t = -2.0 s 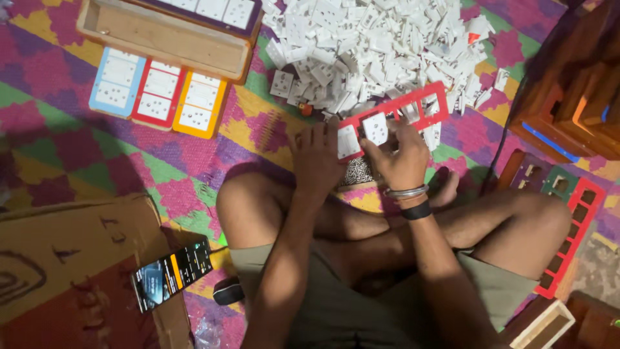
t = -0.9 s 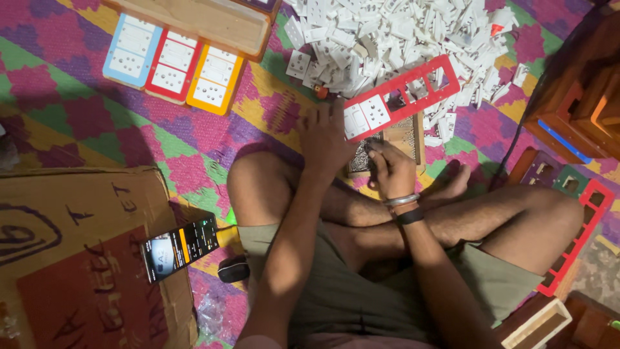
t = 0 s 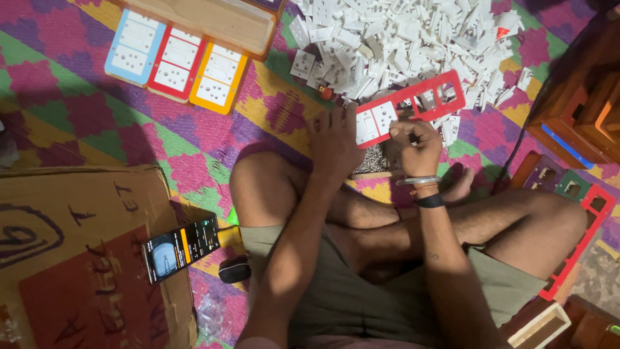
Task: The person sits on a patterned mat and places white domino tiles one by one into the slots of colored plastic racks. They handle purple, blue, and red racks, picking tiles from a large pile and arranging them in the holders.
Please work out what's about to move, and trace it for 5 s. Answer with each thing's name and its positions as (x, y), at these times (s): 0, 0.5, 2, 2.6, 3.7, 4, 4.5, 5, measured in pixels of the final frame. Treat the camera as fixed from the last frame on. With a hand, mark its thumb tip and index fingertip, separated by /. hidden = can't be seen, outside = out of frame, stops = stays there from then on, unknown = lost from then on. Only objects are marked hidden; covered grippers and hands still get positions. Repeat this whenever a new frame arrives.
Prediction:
red six-slot rack: (395, 113) (396, 108) (394, 111) (401, 121) (422, 127) (397, 92) (380, 92) (383, 101)
white dotted tile: (385, 117) (384, 113) (383, 115) (390, 124) (409, 135) (387, 108) (375, 105) (378, 112)
left hand: (355, 142)/(352, 106) (360, 139)/(349, 103) (355, 141)/(349, 103) (362, 144)/(361, 105) (387, 171)/(411, 142) (371, 142)/(375, 107) (357, 130)/(360, 99) (356, 130)/(371, 127)
right hand: (394, 131)/(396, 124) (395, 122)/(400, 125) (395, 140)/(398, 135) (394, 110)/(394, 108) (453, 123)/(444, 129) (424, 141)/(421, 140) (398, 147)/(397, 146) (406, 133)/(404, 134)

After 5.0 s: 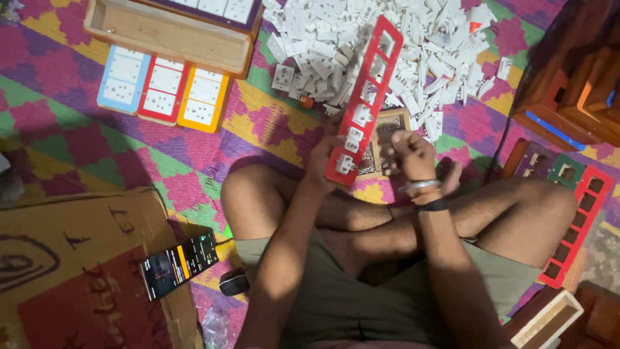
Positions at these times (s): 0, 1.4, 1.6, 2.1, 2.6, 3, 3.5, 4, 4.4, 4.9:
red six-slot rack: (365, 105) (374, 112) (375, 112) (375, 113) (363, 108) (365, 105) (367, 105) (355, 100) (364, 105) (389, 120)
white dotted tile: (361, 116) (369, 124) (369, 124) (369, 124) (360, 120) (362, 117) (364, 116) (352, 111) (361, 117) (383, 136)
left hand: (342, 136)/(357, 131) (343, 142)/(363, 139) (341, 142)/(363, 137) (343, 144)/(364, 142) (335, 139)/(356, 132) (335, 137)/(357, 130) (336, 138)/(358, 133) (330, 134)/(338, 111) (343, 140)/(345, 115) (367, 154)/(374, 127)
right hand: (392, 134)/(390, 135) (384, 128)/(383, 129) (382, 130)/(384, 129) (382, 134)/(386, 127) (376, 153)/(374, 135) (381, 149)/(377, 124) (383, 150)/(374, 132) (392, 153)/(390, 143) (388, 147)/(387, 141) (391, 133)/(392, 127)

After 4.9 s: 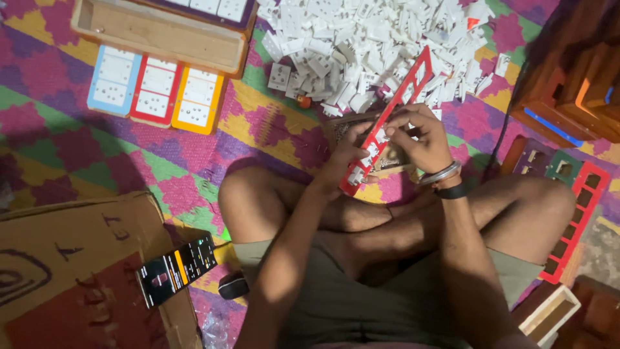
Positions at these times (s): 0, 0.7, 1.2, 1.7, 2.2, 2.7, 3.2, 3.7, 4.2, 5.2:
red six-slot rack: (387, 118) (382, 120) (386, 123) (390, 125) (393, 127) (395, 124) (342, 104) (314, 94) (300, 90) (287, 89)
white dotted tile: (382, 135) (375, 137) (380, 137) (386, 139) (386, 141) (383, 132) (332, 114) (307, 106) (296, 104) (286, 104)
left hand: (365, 153)/(372, 125) (366, 153)/(371, 125) (371, 155)/(376, 127) (370, 158)/(377, 130) (374, 161)/(381, 133) (366, 166)/(375, 128) (333, 137)/(306, 98) (320, 125)/(279, 95) (315, 127)/(272, 98) (308, 125)/(272, 103)
right hand: (390, 131)/(390, 125) (386, 130)/(387, 125) (391, 121)/(394, 123) (393, 125)/(406, 125) (399, 129)/(411, 121) (416, 122)/(414, 120) (432, 117)/(437, 109) (429, 110)/(434, 103) (409, 68)/(413, 50) (395, 43)/(409, 19)

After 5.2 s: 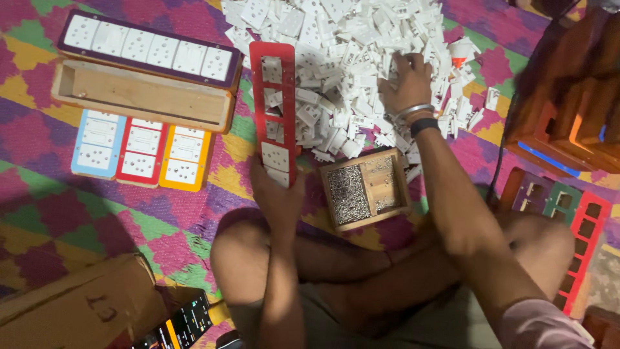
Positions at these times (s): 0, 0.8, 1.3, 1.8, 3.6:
red six-slot rack: (275, 143) (300, 143) (357, 173) (361, 177) (340, 168)
white dotted tile: (275, 157) (296, 155) (346, 179) (351, 182) (330, 176)
white dotted tile: hidden (376, 92) (368, 162) (371, 169) (348, 161)
left hand: (299, 170)/(262, 151) (317, 166)/(275, 144) (336, 193)/(329, 153) (338, 196)/(334, 156) unknown
right hand: (383, 80)/(395, 56) (382, 101)/(383, 103) (380, 163)/(375, 169) (381, 165)/(388, 185) (512, 192)/(514, 192)

